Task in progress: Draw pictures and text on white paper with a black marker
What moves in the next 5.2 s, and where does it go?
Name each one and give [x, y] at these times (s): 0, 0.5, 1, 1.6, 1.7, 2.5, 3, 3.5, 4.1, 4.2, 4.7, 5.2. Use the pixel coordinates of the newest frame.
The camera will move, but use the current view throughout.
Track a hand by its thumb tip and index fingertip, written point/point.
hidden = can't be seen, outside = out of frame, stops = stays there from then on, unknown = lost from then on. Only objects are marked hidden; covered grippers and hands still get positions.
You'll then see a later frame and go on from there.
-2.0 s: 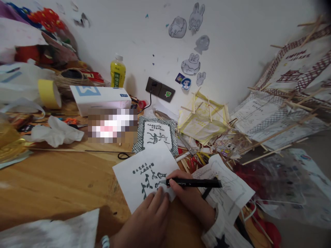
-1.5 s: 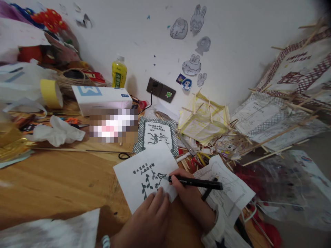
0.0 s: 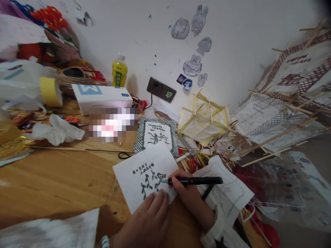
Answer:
black marker: [194, 180] [194, 179] [194, 178] [193, 183] [193, 182] [196, 177] [195, 178] [196, 177] [197, 175] [197, 174] [197, 173] [197, 176]
white paper with plant drawing and text: [148, 179] [148, 179] [148, 179] [148, 179] [148, 179] [148, 179] [148, 179] [148, 179] [148, 179] [148, 179] [149, 180] [145, 185]
right hand: [172, 178]/[169, 182] [173, 179]/[171, 185] [173, 177]/[170, 182] [170, 183]/[166, 185] [170, 183]/[167, 186] [174, 175]/[172, 180] [173, 176]/[170, 181] [174, 175]/[171, 180] [176, 173]/[174, 180] [176, 173]/[175, 181] [178, 171]/[176, 178] [175, 175]/[173, 181]

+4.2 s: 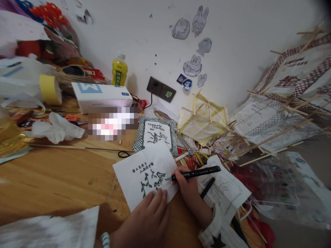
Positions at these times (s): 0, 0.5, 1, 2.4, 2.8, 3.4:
black marker: [195, 173] [196, 172] [195, 175] [191, 185] [185, 184] [196, 184]
white paper with plant drawing and text: [148, 178] [148, 178] [145, 184] [149, 178] [146, 174] [146, 175]
left hand: [170, 229]/[170, 205] [171, 230]/[170, 206] [169, 229]/[166, 205] [149, 173]/[146, 174] unknown
right hand: [175, 172]/[174, 179] [177, 170]/[175, 177] [174, 174]/[172, 180] [180, 163]/[176, 158] [175, 165]/[171, 157] [181, 166]/[176, 161]

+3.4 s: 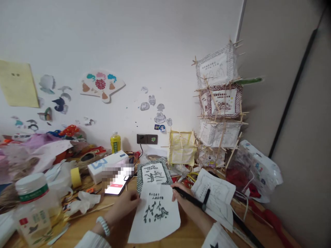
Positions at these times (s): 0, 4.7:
white paper with plant drawing and text: [155, 211] [165, 236]
left hand: [142, 195]/[137, 201] [163, 207]/[158, 201]
right hand: [173, 188]/[170, 188] [168, 206]/[171, 209]

